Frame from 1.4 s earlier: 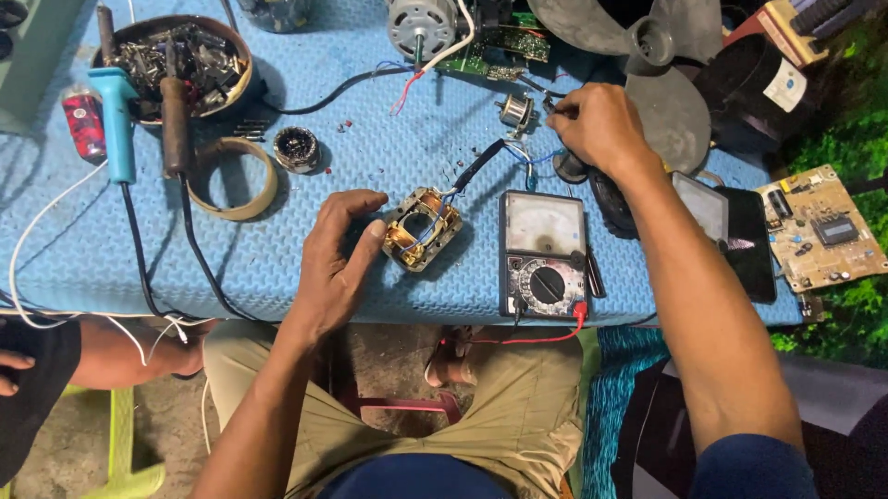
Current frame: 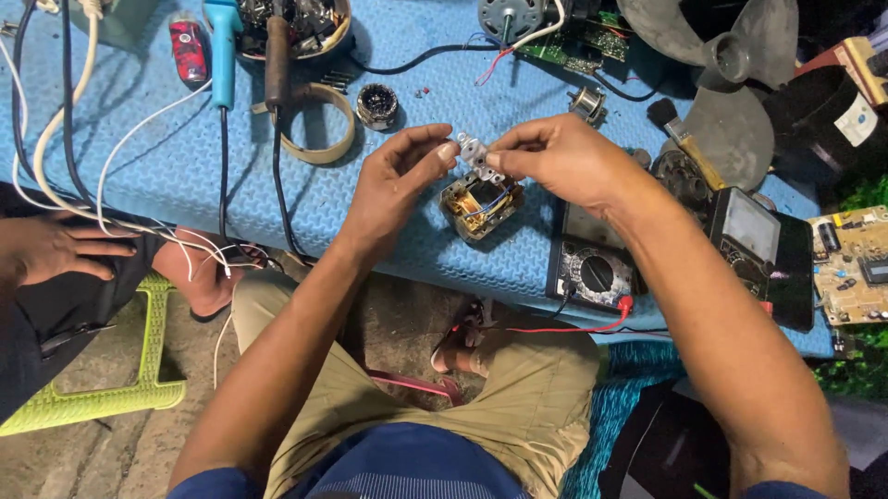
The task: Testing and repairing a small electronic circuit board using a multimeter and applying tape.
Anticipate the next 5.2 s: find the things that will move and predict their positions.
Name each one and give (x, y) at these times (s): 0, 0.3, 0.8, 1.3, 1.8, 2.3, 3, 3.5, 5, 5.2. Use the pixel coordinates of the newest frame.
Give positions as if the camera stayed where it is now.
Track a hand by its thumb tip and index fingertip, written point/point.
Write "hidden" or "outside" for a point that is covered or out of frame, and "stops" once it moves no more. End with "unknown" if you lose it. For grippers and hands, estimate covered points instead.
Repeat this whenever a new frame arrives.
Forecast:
small gray metal bracket: (476, 155) (474, 172) (480, 186) (482, 191) (480, 192) (474, 188) (471, 185) stops
left hand: (451, 153)/(448, 128) (464, 162)/(457, 137) (469, 164)/(461, 152) (471, 165)/(467, 166) (471, 168)/(465, 173) (463, 164)/(456, 162) (461, 160)/(452, 159) (459, 164)/(453, 164) stops
right hand: (491, 161)/(484, 154) (487, 173)/(484, 169) (488, 178)/(486, 173) (481, 184)/(490, 186) (493, 179)/(507, 190) (560, 243)/(556, 231) (551, 293)/(547, 286) (546, 283)/(542, 277) (517, 205)/(511, 213) (510, 211)/(507, 208)

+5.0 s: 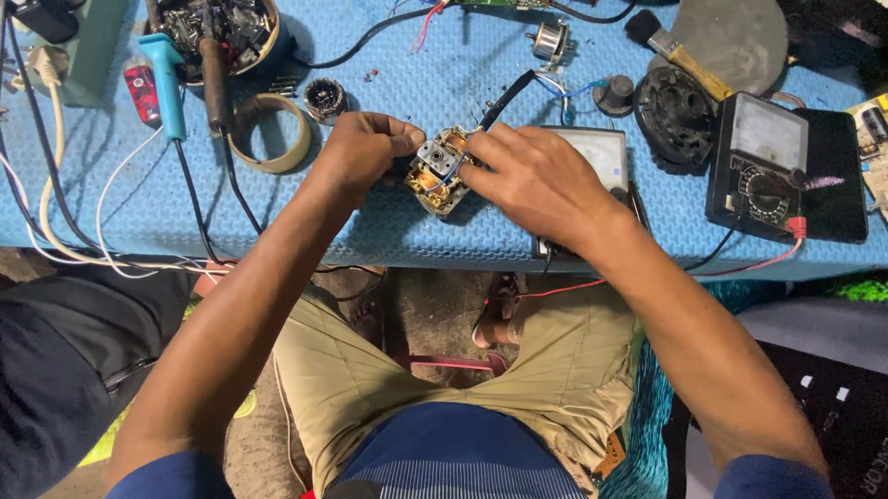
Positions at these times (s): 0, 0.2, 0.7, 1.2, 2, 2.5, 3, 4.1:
left hand: (422, 142)/(421, 141) (419, 141)/(419, 142) (420, 141)/(419, 144) (421, 141)/(422, 145) (425, 143)/(423, 143) (429, 145)/(423, 141) (430, 147)/(428, 140) (426, 195)/(398, 158)
right hand: (476, 165)/(474, 175) (468, 174)/(468, 172) (461, 181)/(468, 169) (461, 185)/(467, 169) (462, 182)/(469, 170) (465, 175)/(470, 168) (473, 159)/(466, 164) (520, 260)/(572, 214)

